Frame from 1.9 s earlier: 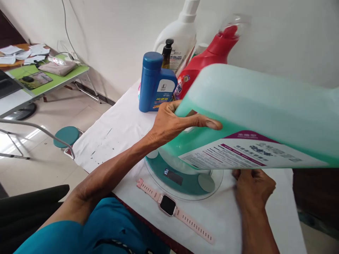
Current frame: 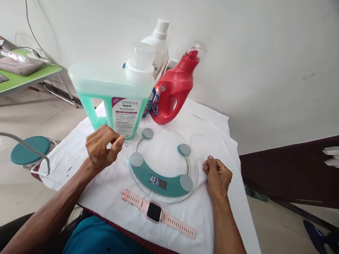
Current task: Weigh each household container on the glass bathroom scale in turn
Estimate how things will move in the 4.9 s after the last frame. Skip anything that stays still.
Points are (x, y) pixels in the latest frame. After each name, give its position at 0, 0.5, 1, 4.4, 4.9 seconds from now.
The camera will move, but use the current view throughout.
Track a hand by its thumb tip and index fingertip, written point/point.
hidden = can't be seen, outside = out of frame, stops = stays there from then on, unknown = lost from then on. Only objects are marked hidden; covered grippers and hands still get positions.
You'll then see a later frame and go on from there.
red OMO detergent bottle: (174, 90) (174, 90) (176, 87) (222, 132) (224, 128)
left hand: (117, 134)/(112, 137) (134, 146)/(127, 153) (133, 145)/(125, 152) (130, 142)/(123, 152) (129, 142)/(123, 151)
right hand: (208, 154)/(205, 166) (202, 133)/(200, 140) (182, 82)/(182, 97) (203, 160)/(211, 170) unknown

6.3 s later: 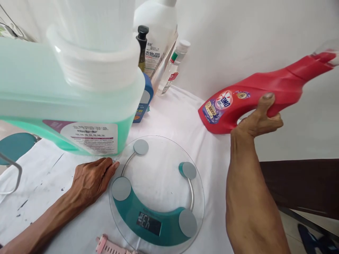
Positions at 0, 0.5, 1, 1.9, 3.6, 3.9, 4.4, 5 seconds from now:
red OMO detergent bottle: (255, 107) (249, 90) (252, 92) stops
silver squeeze tube: (164, 65) (164, 65) (164, 65) hidden hidden (237, 133) (237, 133) (229, 145)

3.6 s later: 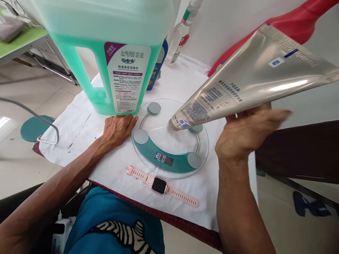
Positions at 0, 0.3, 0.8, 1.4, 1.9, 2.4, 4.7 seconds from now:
silver squeeze tube: hidden (247, 80) (247, 80) (239, 86) (322, 57) (268, 56) (267, 50)

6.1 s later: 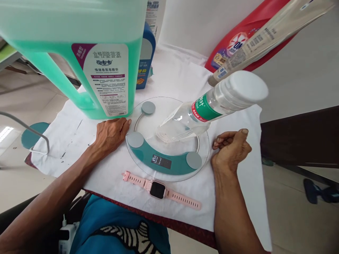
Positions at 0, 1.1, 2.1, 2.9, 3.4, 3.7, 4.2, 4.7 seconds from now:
clear glass bottle with white cap: (199, 114) (197, 112) hidden hidden (212, 25) stops
blue motor oil bottle: (145, 58) (145, 58) hidden hidden hidden (151, 61) (163, 50) (244, 33)
right hand: (246, 128)/(220, 138) (182, 126)/(195, 105) unknown

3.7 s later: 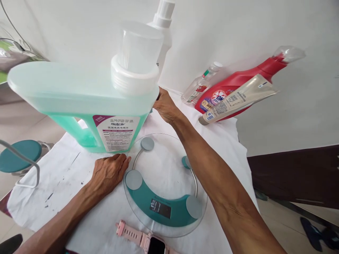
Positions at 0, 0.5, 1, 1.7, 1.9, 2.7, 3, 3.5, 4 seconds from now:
blue motor oil bottle: (153, 106) (163, 99) (227, 107) (204, 152) (206, 150) (206, 150) (206, 150) (199, 152) (208, 149)
left hand: (126, 159)/(120, 169) (125, 158)/(119, 169) (125, 158)/(118, 169) (125, 157)/(119, 168) (125, 158)/(119, 167) (127, 158)/(119, 167) (129, 158)/(123, 159) (133, 160)/(124, 157) (134, 160)/(125, 158)
right hand: (137, 102)/(140, 88) (162, 105)/(171, 98) (226, 125)/(246, 114) (242, 191)/(231, 162) (259, 178)/(225, 180) (220, 171)/(208, 185) (217, 175)/(208, 189) (230, 195)/(237, 168) (209, 164)/(222, 153)

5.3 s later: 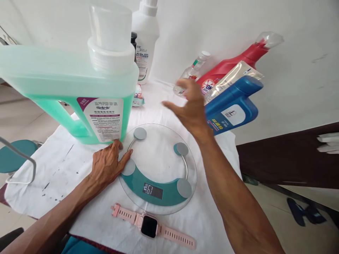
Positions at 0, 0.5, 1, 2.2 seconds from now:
pack of wet wipes: (138, 97) hidden hidden (163, 151)

